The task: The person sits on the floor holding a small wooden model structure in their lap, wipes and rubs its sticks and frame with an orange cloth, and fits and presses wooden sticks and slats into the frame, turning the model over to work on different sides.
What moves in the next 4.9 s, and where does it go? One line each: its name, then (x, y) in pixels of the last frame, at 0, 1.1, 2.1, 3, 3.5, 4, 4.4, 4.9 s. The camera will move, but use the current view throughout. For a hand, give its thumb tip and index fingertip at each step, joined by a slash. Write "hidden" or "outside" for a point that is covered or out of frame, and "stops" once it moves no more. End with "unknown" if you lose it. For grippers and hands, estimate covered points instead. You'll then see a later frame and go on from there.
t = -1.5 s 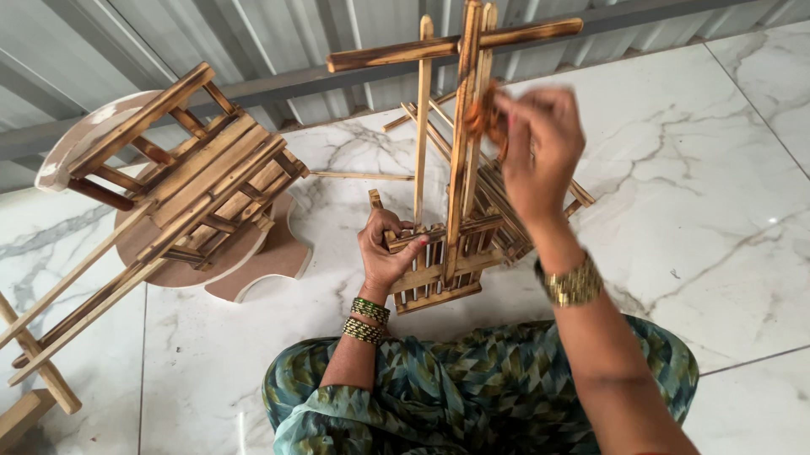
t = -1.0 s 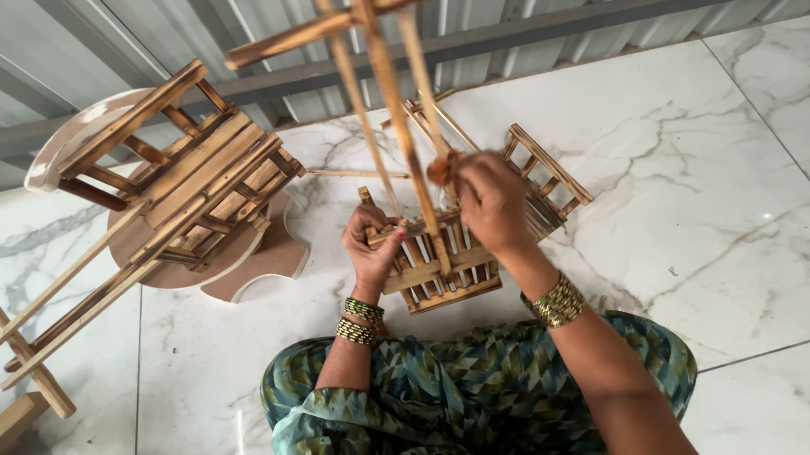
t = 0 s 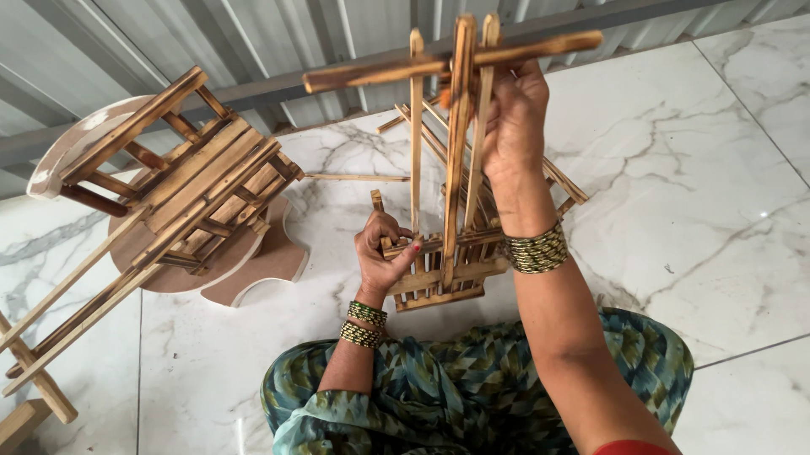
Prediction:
wooden model cart with slatted bed and long shafts: (451, 240) (433, 225) (431, 220) (420, 192) (423, 188) (429, 186) (409, 161) (421, 181)
orange cloth: (451, 96) (459, 208) (476, 179) hidden hidden (441, 187) (438, 230) (437, 227)
left hand: (420, 240)/(395, 242) (404, 228)/(380, 234) (392, 220)/(374, 230) (375, 195)/(363, 213) (376, 187)/(365, 207) (388, 184)/(370, 206) (362, 172)/(348, 197) (375, 185)/(359, 206)
right hand: (491, 65)/(489, 62) (469, 207)/(462, 207) (472, 211)/(460, 198) (458, 217)/(450, 207) (455, 211)/(447, 207) (448, 216)/(441, 205) (440, 245)/(436, 238) (455, 244)/(448, 239)

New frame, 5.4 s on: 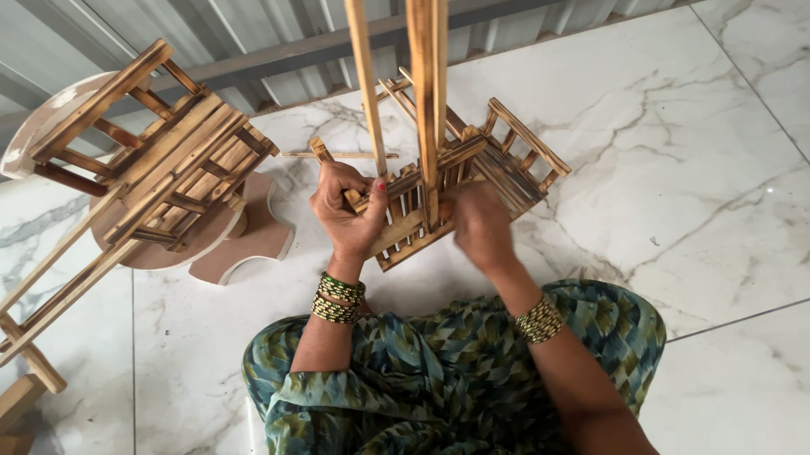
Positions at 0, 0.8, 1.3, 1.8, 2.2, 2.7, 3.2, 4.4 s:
wooden model cart with slatted bed and long shafts: (428, 169) (417, 165) (404, 162) (399, 186) (397, 206) (376, 189) (386, 131) (407, 136)
orange cloth: (445, 210) (459, 177) (455, 173) (471, 180) (476, 144) (469, 162) (462, 178) (466, 189)
left hand: (379, 178)/(360, 192) (366, 174)/(351, 189) (354, 177)/(342, 192) (348, 185)/(338, 196) (352, 197)/(341, 206) (314, 180)/(307, 190) (333, 152)/(328, 172) (349, 153)/(341, 174)
right hand: (459, 199)/(452, 194) (473, 189)/(462, 179) (469, 192)/(456, 174) (484, 171)/(473, 156) (478, 143)/(474, 136) (463, 199)/(464, 194) (457, 190)/(460, 177) (476, 194)/(470, 195)

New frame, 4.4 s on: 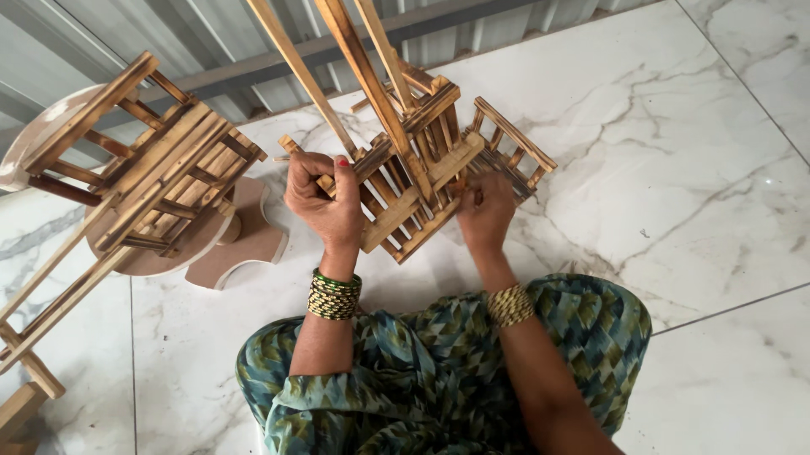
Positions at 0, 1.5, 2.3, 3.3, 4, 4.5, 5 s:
wooden model cart with slatted bed and long shafts: (397, 138) (418, 175) (413, 208) (432, 214) (434, 218) (421, 221) (405, 227)
orange cloth: (461, 188) (434, 198) (418, 170) (453, 75) (448, 8) (512, 86) (492, 109)
left hand: (341, 156)/(334, 177) (369, 194)/(359, 206) (377, 215)/(369, 223) (387, 223)/(380, 228) (385, 228)/(377, 233) (371, 227)/(366, 231) (397, 211)/(357, 178)
right hand: (470, 192)/(465, 194) (434, 214)/(422, 208) (407, 187)/(408, 184) (456, 14)/(431, 12) (482, 19)/(452, 7) (518, 42)/(507, 47) (507, 61)/(490, 71)

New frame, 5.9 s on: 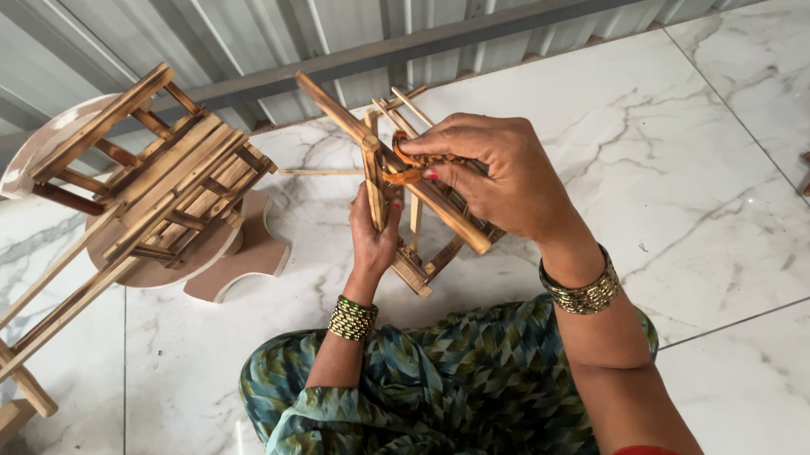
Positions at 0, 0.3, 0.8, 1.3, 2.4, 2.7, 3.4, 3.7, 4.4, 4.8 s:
wooden model cart with slatted bed and long shafts: (408, 225) (400, 207) (384, 216) (388, 234) (391, 230) (392, 240) (405, 234) (397, 234) (395, 222) (404, 227)
orange cloth: (411, 159) (418, 105) (423, 71) (401, 139) (403, 156) (394, 165) (402, 175) (376, 174) (384, 208) (382, 146)
left hand: (395, 204)/(388, 185) (397, 204)/(398, 181) (386, 205)/(399, 184) (398, 205)/(407, 185) (389, 196)/(391, 176) (390, 196)/(394, 164) (398, 194)/(393, 160) (390, 187)/(397, 165) (410, 196)/(399, 167) (401, 194)/(390, 163)
right hand: (439, 165)/(412, 146) (445, 139)/(432, 98) (427, 102)/(420, 72) (403, 148)/(396, 137) (401, 174)/(409, 162) (395, 191)/(386, 183) (406, 194)/(407, 180) (383, 182)/(382, 174) (382, 196)/(381, 192) (398, 157)/(393, 152)

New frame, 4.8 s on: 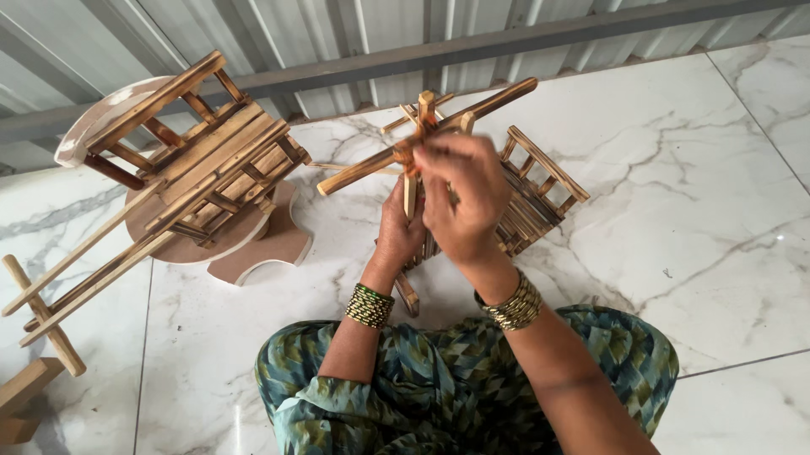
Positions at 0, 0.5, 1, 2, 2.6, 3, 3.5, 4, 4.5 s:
wooden model cart with slatted bed and long shafts: (423, 230) (434, 217) (428, 214) (421, 218) (425, 206) (420, 192) (419, 188) (411, 163) (421, 183)
orange cloth: (411, 148) (410, 104) (491, 85) (429, 170) (417, 249) (420, 225) (426, 182) (419, 248) (421, 247)
left hand: (422, 197)/(414, 166) (420, 192)/(425, 168) (416, 192)/(421, 163) (404, 198)/(409, 170) (399, 182)/(408, 166) (403, 168)/(413, 151) (410, 164)/(420, 141) (351, 135)/(376, 114) (392, 150)/(409, 137)
right hand: (426, 159)/(422, 154) (436, 119)/(420, 97) (508, 80)/(495, 70) (449, 172)/(448, 156) (422, 240)/(417, 231) (424, 217)/(418, 206) (430, 207)/(425, 196) (426, 240)/(423, 239) (423, 233)/(415, 226)

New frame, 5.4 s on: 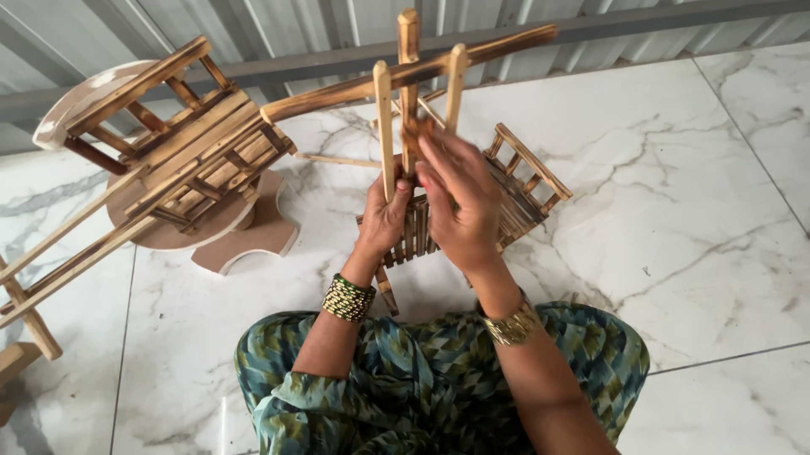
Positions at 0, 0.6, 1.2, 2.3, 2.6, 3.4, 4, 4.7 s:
wooden model cart with slatted bed and long shafts: (413, 202) (405, 189) (383, 169) (399, 181) (395, 180) (409, 138) (416, 127) (392, 144)
orange cloth: (416, 134) (461, 172) (494, 238) (455, 179) (477, 205) (472, 227) (482, 220) (542, 200)
left hand: (405, 181)/(416, 157) (386, 187)/(406, 140) (335, 165)/(364, 122) (333, 169)/(382, 131) (337, 161)/(381, 128) (353, 222)/(337, 160) (363, 208)/(382, 204) (356, 214)/(373, 203)
right hand: (434, 171)/(431, 144) (470, 174)/(462, 167) (502, 228)/(489, 224) (470, 183)/(458, 179) (472, 207)/(465, 202) (483, 212)/(474, 212) (490, 204)/(483, 206) (558, 208)/(558, 202)

